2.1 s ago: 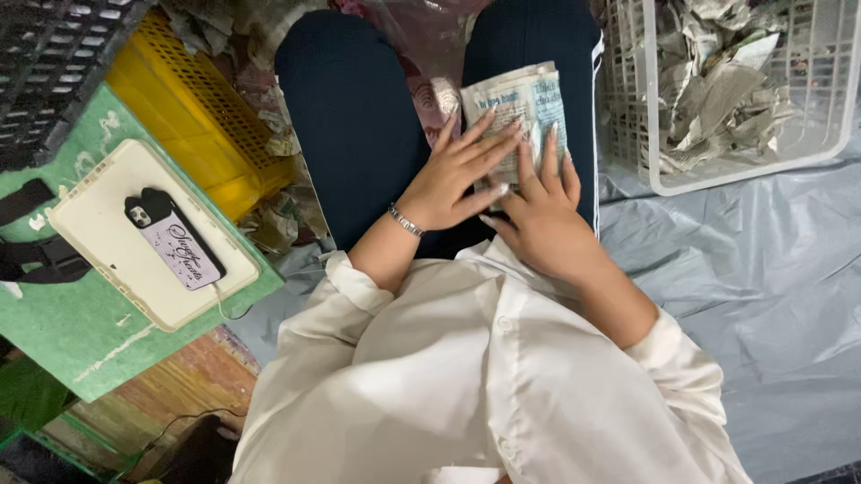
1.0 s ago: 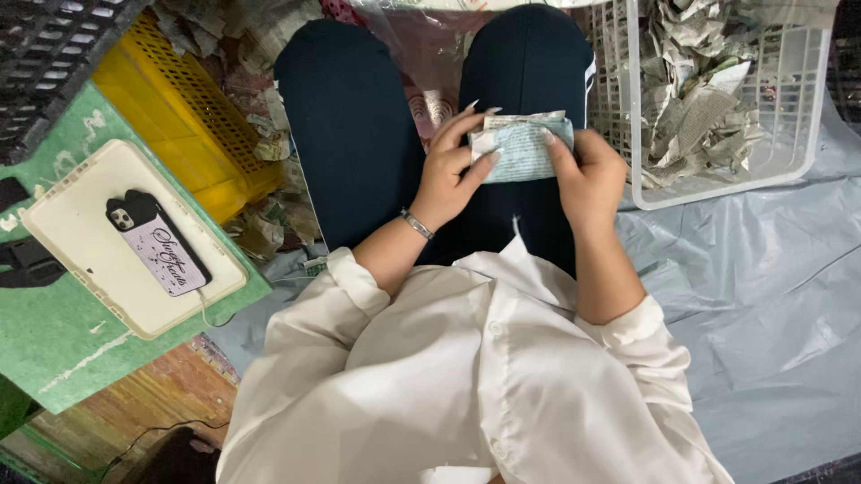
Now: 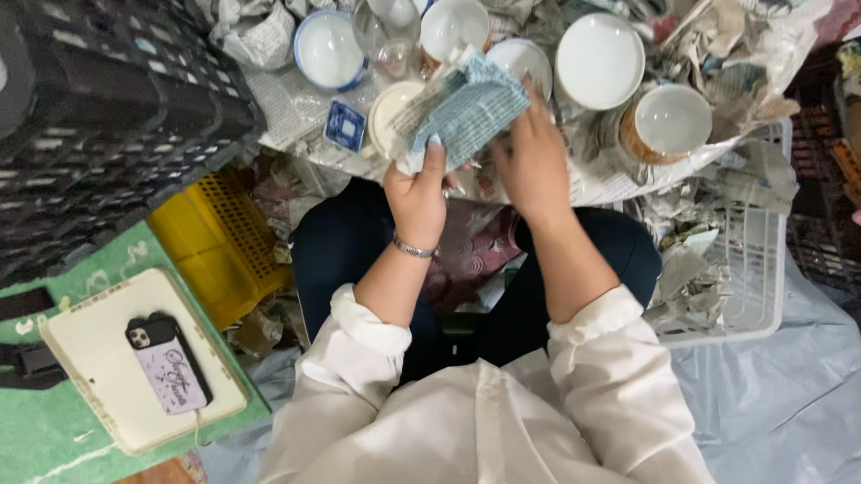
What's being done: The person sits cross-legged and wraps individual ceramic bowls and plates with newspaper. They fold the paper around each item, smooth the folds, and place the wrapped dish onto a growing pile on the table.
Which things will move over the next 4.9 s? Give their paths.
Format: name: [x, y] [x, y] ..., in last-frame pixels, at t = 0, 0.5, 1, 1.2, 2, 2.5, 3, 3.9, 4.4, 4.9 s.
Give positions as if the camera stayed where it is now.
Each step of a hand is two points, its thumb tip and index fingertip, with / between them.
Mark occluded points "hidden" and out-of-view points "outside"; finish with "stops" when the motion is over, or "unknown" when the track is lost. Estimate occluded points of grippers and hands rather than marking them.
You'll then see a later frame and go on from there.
folded newspaper with pale blue print: [464, 110] [446, 101] [456, 112] [477, 112] [476, 135] [476, 135] hidden hidden hidden hidden
blue and white ceramic lid: [521, 65] [513, 80] [520, 98] [541, 98] [512, 91] stops
newspaper sheet with blue headlines: [258, 32] [258, 32] [258, 32] [258, 32] hidden hidden hidden [266, 49] [263, 73] [292, 138]
left hand: [435, 142]/[445, 138] [425, 138]/[442, 136] [448, 142]/[446, 133] [468, 135]/[453, 119] [508, 201]/[486, 148] [384, 161]/[376, 172] [379, 147]/[362, 162] [301, 49]/[261, 44] [291, 77]/[266, 88] [351, 160]/[330, 161]
right hand: [498, 140]/[515, 84] [507, 127]/[516, 84] [522, 130]/[530, 119] [537, 138]/[548, 120] [488, 142]/[498, 101] [474, 158]/[499, 107] [464, 163]/[465, 124] [465, 169]/[459, 134] [466, 174]/[458, 142] [480, 193]/[488, 148]

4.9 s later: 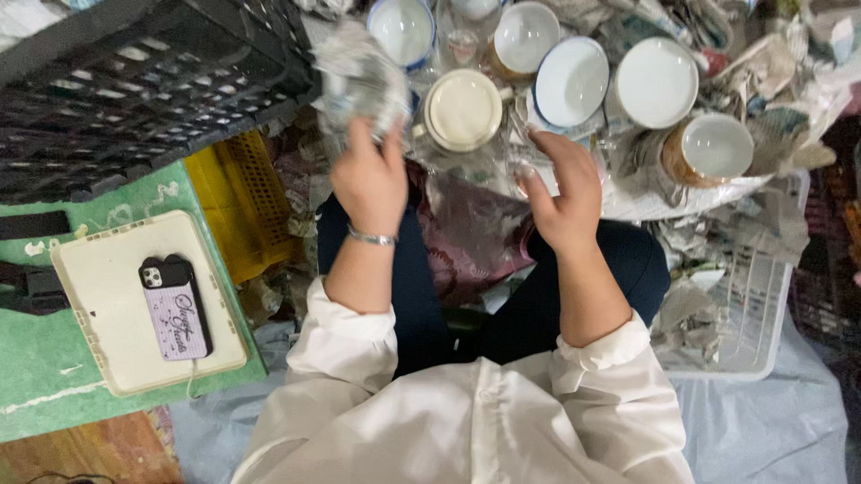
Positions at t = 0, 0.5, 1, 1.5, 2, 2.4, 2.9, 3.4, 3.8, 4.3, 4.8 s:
newspaper sheet with blue headlines: [361, 81] [547, 162] [545, 160] [536, 178] [544, 167] [535, 164] [545, 184] [557, 296] [562, 321] [569, 326] [571, 317]
orange patterned cup with white interior: hidden hidden [527, 158] [499, 163] [338, 71] [375, 30] [393, 31] hidden hidden hidden hidden
left hand: [394, 125]/[372, 124] [527, 210]/[511, 152] [504, 188]/[485, 148] [495, 175]/[493, 158] [300, 90]/[319, 75] [335, 26]/[350, 24] [362, 30]/[343, 16] [562, 341]/[575, 303] [538, 404]/[555, 351] [536, 389]/[567, 323] [541, 375]/[567, 360]
right hand: [519, 177]/[536, 132] [565, 173]/[571, 140] [571, 168]/[580, 139] [579, 176]/[570, 162] [618, 171]/[592, 166] [612, 169]/[585, 183] [621, 194]/[610, 170] [586, 346]/[609, 318] [590, 385]/[619, 359] [603, 381]/[607, 383] [608, 385]/[610, 374]

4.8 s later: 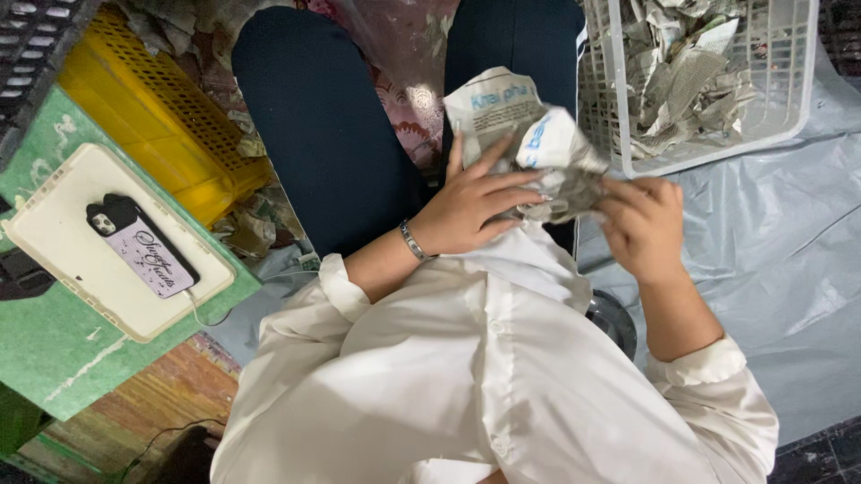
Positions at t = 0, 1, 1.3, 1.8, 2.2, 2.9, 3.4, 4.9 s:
newspaper sheet with blue headlines: [527, 145] [546, 142] [537, 134] [523, 135] [522, 132] [523, 116] [591, 121] [533, 130]
left hand: [518, 227]/[539, 199] [476, 161]/[470, 167] [468, 130]/[455, 151] [546, 180]/[557, 130] [549, 172]/[551, 111] [540, 156]/[538, 102] [538, 193]/[552, 143] [520, 201]/[544, 186]
right hand: [602, 216]/[600, 202] [604, 172]/[601, 151] [605, 141]/[590, 149] [600, 124]/[583, 133] [584, 168]/[583, 165] [549, 199]/[582, 133] [644, 132]/[644, 113] [601, 180]/[570, 160]

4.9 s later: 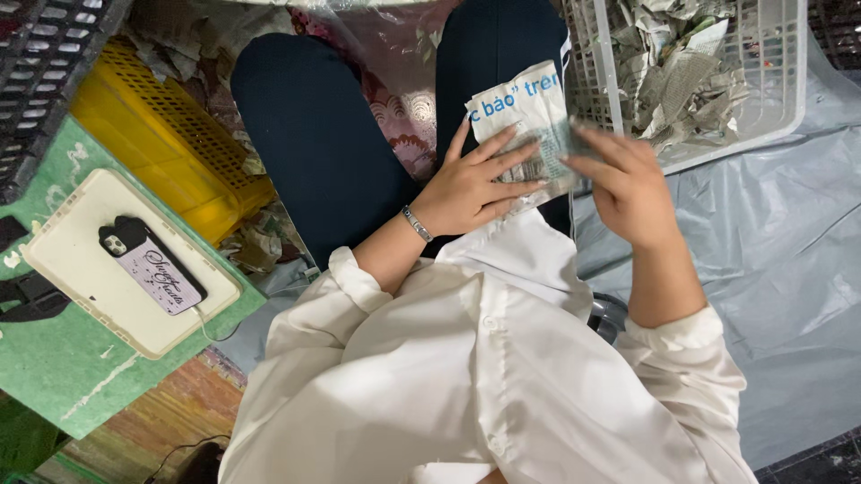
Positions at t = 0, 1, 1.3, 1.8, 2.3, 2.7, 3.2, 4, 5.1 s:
newspaper sheet with blue headlines: [525, 134] [526, 149] [519, 140] [523, 145] outside outside outside outside outside
left hand: [515, 206]/[538, 190] [501, 199]/[507, 165] [489, 150]/[483, 141] [493, 152]/[515, 119] [432, 15]/outside outside outside outside outside
right hand: [594, 182]/[563, 164] [563, 175]/[553, 163] [555, 135]/[561, 139] [546, 148]/[562, 158] outside outside outside outside outside

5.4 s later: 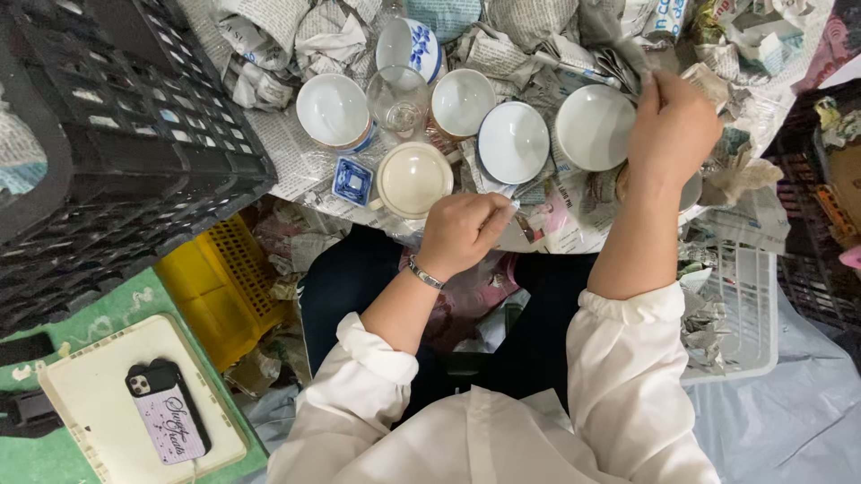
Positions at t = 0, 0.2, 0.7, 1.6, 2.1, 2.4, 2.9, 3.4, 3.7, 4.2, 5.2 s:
blue and white ceramic lid: [513, 142] [513, 142] [513, 142] [565, 107] [517, 139] stops
folded grey newspaper piece: [622, 40] [648, 48] [464, 153] [517, 161] hidden hidden hidden hidden hidden hidden hidden
bunch of folded Saigon newspaper sheets: hidden hidden hidden hidden [580, 72] [580, 72] [608, 66] [502, 149] [523, 150] [508, 153] [480, 171]
left hand: [510, 209]/[504, 211] [509, 208]/[504, 206] [445, 168]/[455, 162] [506, 196]/[513, 156] [499, 190]/[469, 134] [506, 222]/[499, 153] [512, 205]/[499, 153] [493, 197]/[492, 179] [472, 188]/[470, 150] [463, 173]/[411, 124] [466, 180]/[458, 165]
right hand: [652, 81]/[659, 67] [703, 71]/[697, 70] [536, 158]/[528, 148] [571, 145]/[577, 130] [502, 182]/[503, 148] [513, 182]/[519, 144] [635, 70]/[643, 58] [552, 139]/[554, 132] [568, 124]/[571, 122] [561, 137]/[566, 143] [517, 174]/[518, 152]

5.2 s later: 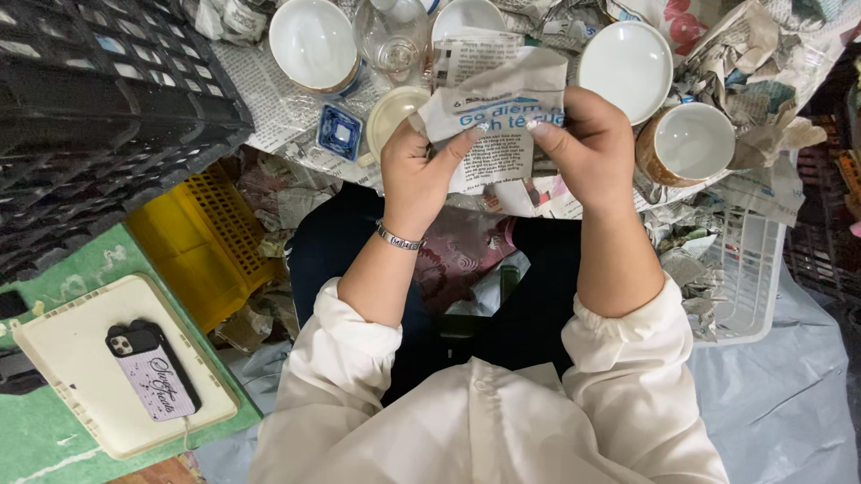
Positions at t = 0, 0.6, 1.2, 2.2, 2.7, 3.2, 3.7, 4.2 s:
blue and white ceramic lid: [541, 86] [541, 86] [541, 86] [541, 86] [529, 78] [597, 37] [551, 89] [652, 61]
bunch of folded Saigon newspaper sheets: [492, 124] [508, 138] [508, 152] [468, 97] [432, 102] [522, 85] [491, 68] [544, 92]
left hand: [476, 134]/[467, 116] [486, 145]/[478, 127] [464, 139]/[475, 138] [478, 149]/[465, 111] [435, 103]/[433, 86] [504, 103]/[464, 43] [486, 81]/[448, 26] [535, 104]/[502, 32]
right hand: [535, 129]/[537, 103] [524, 144]/[522, 114] [562, 145]/[536, 136] [500, 131]/[525, 141] [507, 133]/[505, 84] [603, 81]/[603, 63] [580, 91]/[568, 90] [633, 123]/[652, 109]

